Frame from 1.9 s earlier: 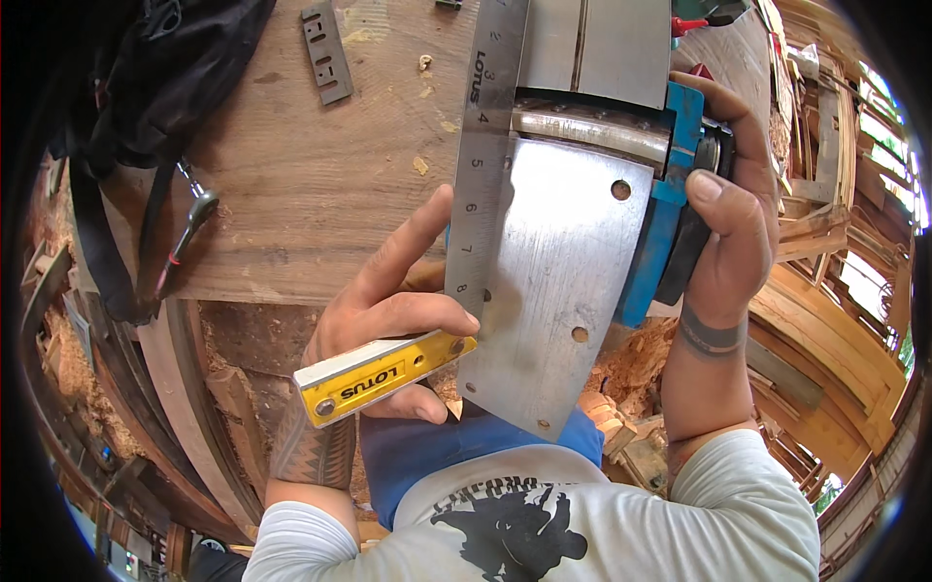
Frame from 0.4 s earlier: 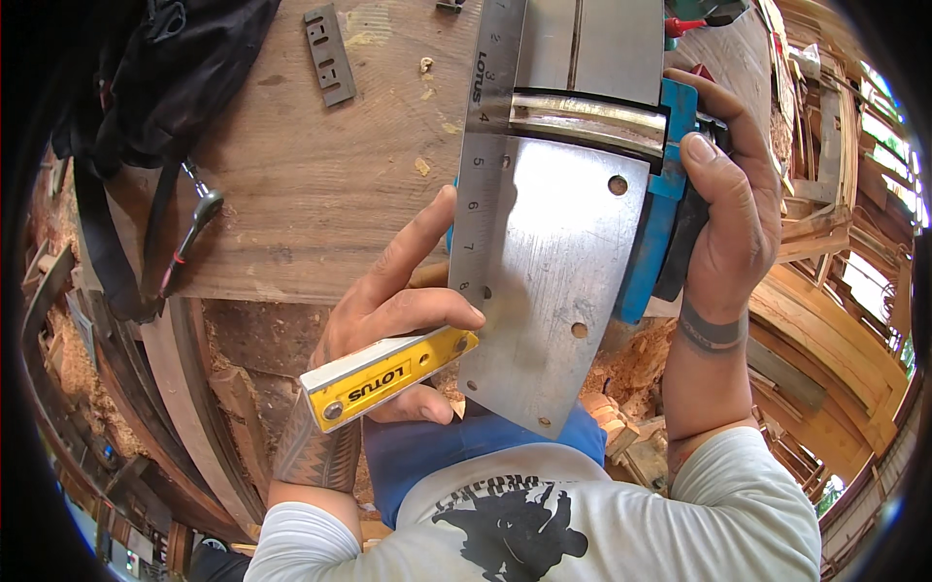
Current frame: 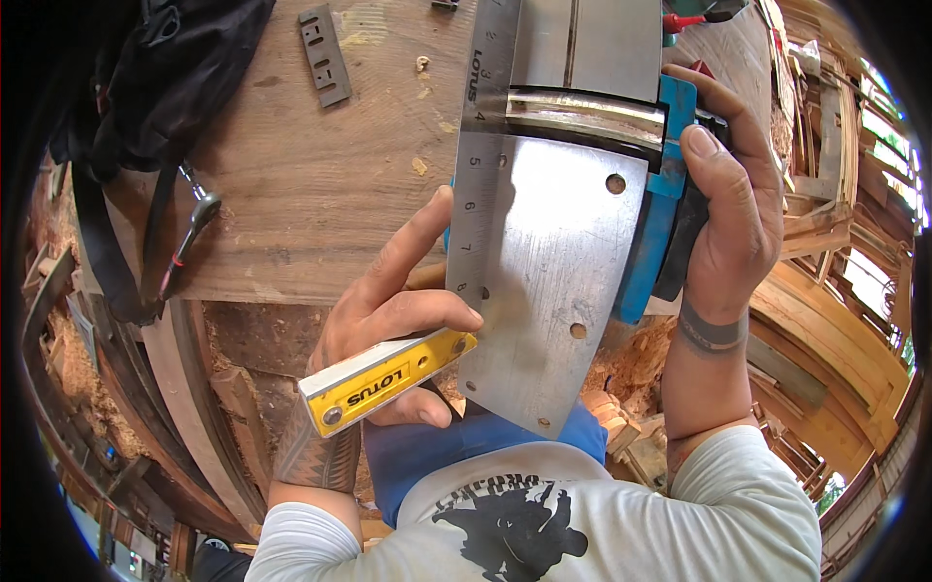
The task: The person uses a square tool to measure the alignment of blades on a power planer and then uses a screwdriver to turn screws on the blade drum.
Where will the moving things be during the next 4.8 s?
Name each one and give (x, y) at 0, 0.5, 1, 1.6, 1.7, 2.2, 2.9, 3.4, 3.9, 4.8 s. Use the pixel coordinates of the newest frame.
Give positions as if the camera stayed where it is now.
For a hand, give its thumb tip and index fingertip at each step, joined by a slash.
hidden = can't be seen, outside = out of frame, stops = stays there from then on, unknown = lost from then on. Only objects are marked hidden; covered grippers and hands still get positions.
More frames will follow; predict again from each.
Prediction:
try square with yellow handle: (467, 255) (467, 255) (467, 256) (439, 252) (403, 411) hidden (96, 193) (152, 231) (168, 249) (171, 244)
blue power planer with silver sole: (578, 199) (578, 200) (577, 201) (563, 192) (536, 204) (557, 181) (568, 195) (581, 188) (588, 185) (591, 182)
left hand: (455, 443)/(473, 323) (452, 444)/(471, 323) (450, 442)/(471, 323) (480, 431)/(479, 341) (531, 450)/(536, 338) (682, 297)/(623, 144) (682, 212)/(627, 115) (708, 208)/(637, 103) (719, 204)/(647, 98) (718, 203)/(658, 96)
right hand: (700, 135)/(679, 79) (702, 128)/(686, 80) (705, 129)/(677, 79) (687, 102)/(701, 50) (671, 105)/outside outside (158, 155)/(246, 133) (219, 225)/(285, 171) (223, 242)/(284, 183) (233, 233)/(298, 171)

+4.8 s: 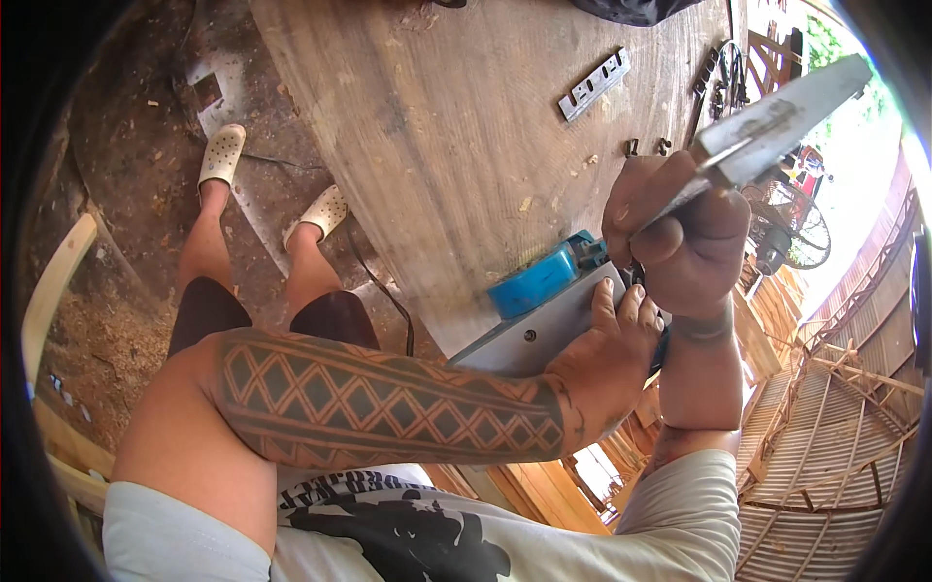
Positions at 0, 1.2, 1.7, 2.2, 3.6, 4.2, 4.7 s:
try square with yellow handle: (706, 172) (630, 193) (597, 259) (539, 157) (612, 297) stops
blue power planer with silver sole: (575, 308) (580, 331) (580, 331) (581, 317) (581, 303) (592, 315) (594, 312)
ratchet wrench with red and black handle: outside outside outside outside (629, 188) (581, 167) (579, 182)
left hand: (638, 371)/(659, 311) (536, 415)/(593, 308) (501, 315)/(510, 299) (425, 226)/(462, 219) (623, 242)/(607, 208) (613, 217)/(593, 186) (616, 222)/(588, 201)
right hand: (677, 228)/(642, 207) (663, 278)/(677, 253) (703, 328)/(718, 313) (658, 333)/(659, 320) (654, 320)/(653, 311) (657, 333)/(664, 329) (658, 334)/(663, 326)

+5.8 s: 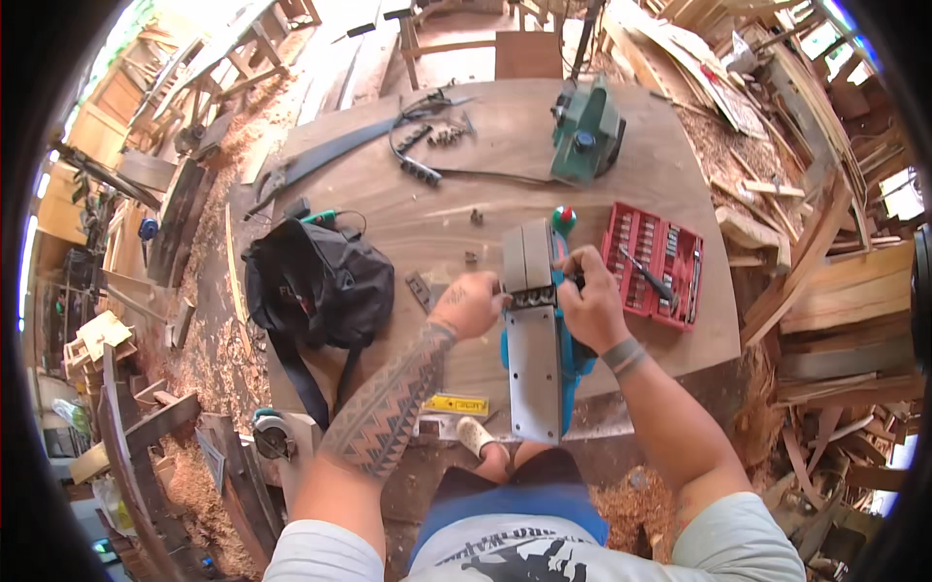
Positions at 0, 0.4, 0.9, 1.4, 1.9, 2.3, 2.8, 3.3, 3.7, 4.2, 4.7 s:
try square with yellow handle: (444, 402) (444, 402) (444, 402) (425, 362) (460, 343) (497, 349) (501, 359) stops
ratchet wrench with red and black handle: (481, 298) (453, 305) (350, 346) stops
left hand: (507, 295)/(493, 292) (468, 295)/(460, 294) (418, 378)/(419, 361) (439, 424)/(436, 406) (467, 408)/(473, 388) (516, 414)/(502, 393) (522, 416)/(507, 393) (519, 413)/(506, 390) stops
right hand: (570, 283)/(572, 270) (575, 287)/(575, 277) (569, 284)/(567, 271) (581, 291)/(575, 270) (581, 292)/(575, 273) (580, 289)/(575, 270) (582, 292)/(576, 269) (586, 303)/(576, 263) (583, 302)/(572, 258) (579, 298)/(563, 259) (578, 289)/(565, 260)

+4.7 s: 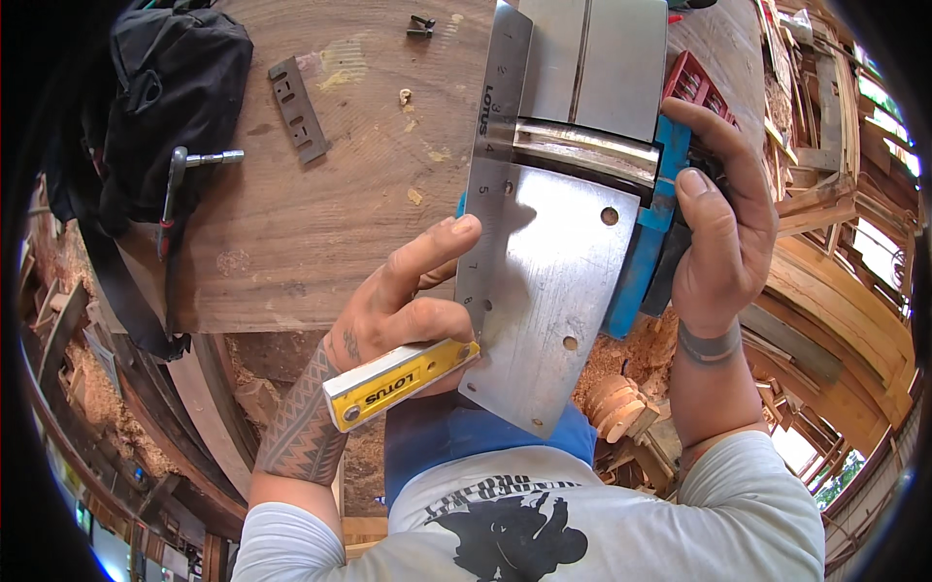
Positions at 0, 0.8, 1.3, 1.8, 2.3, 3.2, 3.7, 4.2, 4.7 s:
try square with yellow handle: (475, 268) (470, 268) (471, 266) (470, 264) (471, 262) (418, 237) (468, 212) (468, 212) (479, 223)
black-handled screwdriver: hidden hidden hidden hidden hidden hidden hidden (616, 28) (428, 55)
left hand: (476, 343)/(462, 329) (475, 347)/(459, 330) (481, 354)/(457, 329) (482, 352)/(463, 327) (482, 350)/(464, 326) (471, 332)/(440, 319) (492, 289)/(479, 251) (494, 291)/(477, 252) (497, 285)/(484, 248)
right hand: (694, 185)/(679, 110) (695, 201)/(678, 109) (695, 194)/(681, 107) (695, 189)/(681, 108) (695, 183)/(680, 110) (716, 141)/(708, 109) (692, 164)/(708, 146) outside (391, 92)/(400, 51)

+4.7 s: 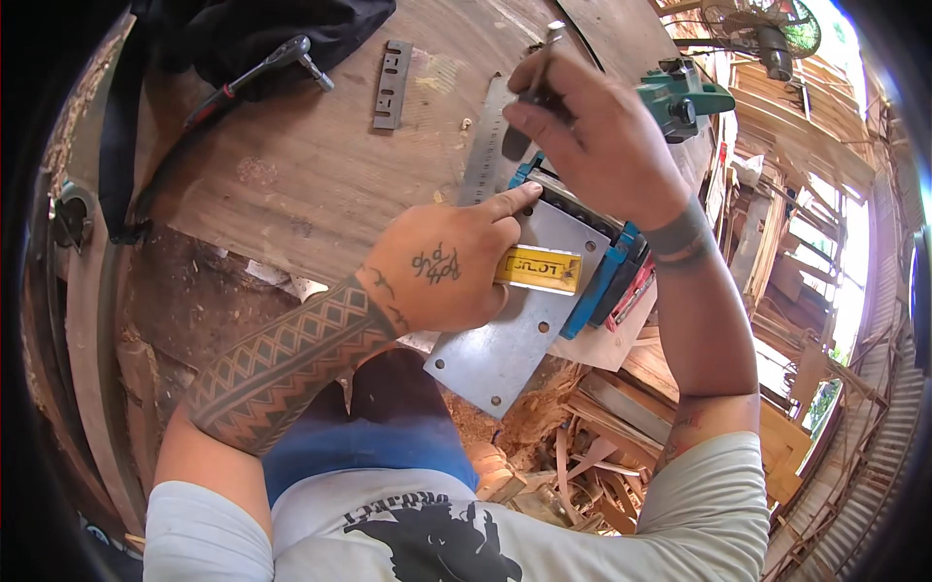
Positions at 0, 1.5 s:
try square with yellow handle: (488, 233) (441, 202)
black-handled screwdriver: (527, 109) (672, 230)
left hand: (490, 281)/(492, 250) (451, 267)/(464, 231)
right hand: (519, 120)/(531, 101) (673, 211)/(676, 207)

